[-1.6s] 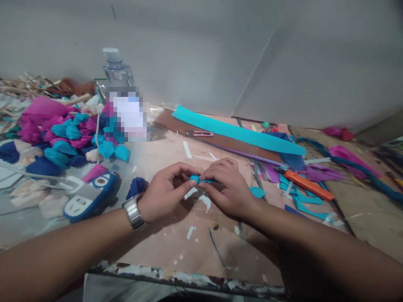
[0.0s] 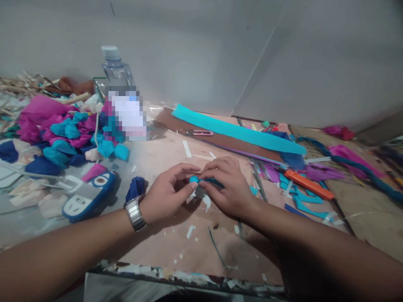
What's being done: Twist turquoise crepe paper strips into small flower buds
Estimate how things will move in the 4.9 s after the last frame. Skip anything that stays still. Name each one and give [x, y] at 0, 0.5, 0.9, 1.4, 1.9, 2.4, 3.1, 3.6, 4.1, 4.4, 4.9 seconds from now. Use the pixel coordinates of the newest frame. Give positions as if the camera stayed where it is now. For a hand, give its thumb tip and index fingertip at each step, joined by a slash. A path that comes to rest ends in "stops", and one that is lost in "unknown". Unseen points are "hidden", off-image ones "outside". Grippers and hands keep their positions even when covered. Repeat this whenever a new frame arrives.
left hand: [199, 183]/[201, 172] [195, 181]/[199, 170] [195, 183]/[203, 170] [198, 189]/[206, 166] [197, 189]/[207, 165] [202, 184]/[204, 179] [198, 179]/[202, 178] [196, 182]/[201, 180] [198, 185]/[203, 179] [199, 187]/[203, 181] [193, 179]/[199, 178]

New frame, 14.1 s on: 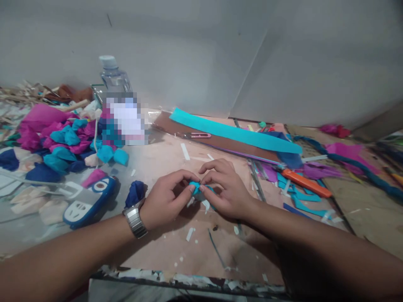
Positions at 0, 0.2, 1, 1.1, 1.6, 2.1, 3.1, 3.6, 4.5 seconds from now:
turquoise crepe paper piece: [196, 188] [195, 186] [193, 186] [193, 186] [195, 188] [194, 187] [193, 184] [193, 184] [200, 180]
left hand: [195, 186]/[201, 181] [197, 188]/[201, 181] [191, 180]/[192, 178] [191, 180]/[193, 178] [192, 182]/[195, 176] [192, 181]/[194, 171] [196, 183]/[201, 171] [195, 184]/[202, 170] [199, 180]/[191, 186]
right hand: [201, 186]/[202, 188] [201, 186]/[202, 188] [200, 186]/[196, 187] [201, 186]/[196, 188] [200, 185]/[199, 187] [200, 186]/[200, 185] [196, 187]/[200, 184] [196, 189]/[198, 179] [204, 182]/[201, 173]

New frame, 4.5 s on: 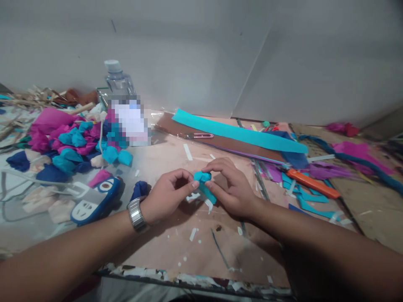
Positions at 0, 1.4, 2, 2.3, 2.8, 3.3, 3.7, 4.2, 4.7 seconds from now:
turquoise crepe paper piece: [203, 180] [201, 186] [197, 187] [198, 187] [197, 187] [196, 184] [196, 185] [197, 184] [195, 182]
left hand: [202, 180]/[194, 186] [197, 181]/[194, 183] [201, 188]/[200, 175] [203, 188]/[200, 175] [202, 190]/[202, 177] [198, 181]/[196, 175] [197, 180]/[197, 177] [199, 181]/[201, 178] [197, 179]/[199, 175]
right hand: [207, 182]/[204, 173] [207, 187]/[201, 176] [202, 189]/[194, 179] [202, 187]/[194, 180] [202, 190]/[197, 181] [203, 184]/[203, 178] [203, 186]/[204, 186] [203, 184]/[205, 186] [202, 183]/[202, 184]

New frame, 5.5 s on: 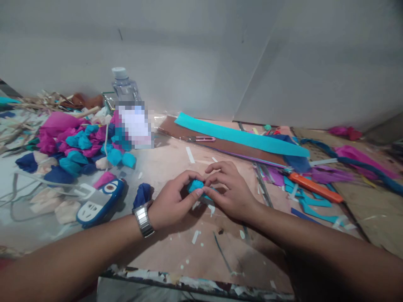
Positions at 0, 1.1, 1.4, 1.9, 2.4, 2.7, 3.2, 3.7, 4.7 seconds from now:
turquoise crepe paper piece: [196, 187] [200, 187] [200, 189] [201, 185] [202, 184] [202, 183] [200, 184] [204, 191] [202, 190]
left hand: [203, 189]/[206, 181] [200, 183]/[204, 181] [203, 187]/[205, 182] [199, 180]/[197, 178] [205, 183]/[194, 179] [206, 185]/[199, 182] [206, 186]/[195, 186] [209, 197]/[197, 187] [205, 194]/[196, 189]
right hand: [202, 187]/[206, 188] [206, 186]/[206, 186] [204, 187]/[207, 187] [200, 192]/[206, 187] [197, 199]/[212, 191] [204, 193]/[212, 192] [211, 186]/[209, 184] [216, 192]/[217, 195] [217, 195]/[214, 191]

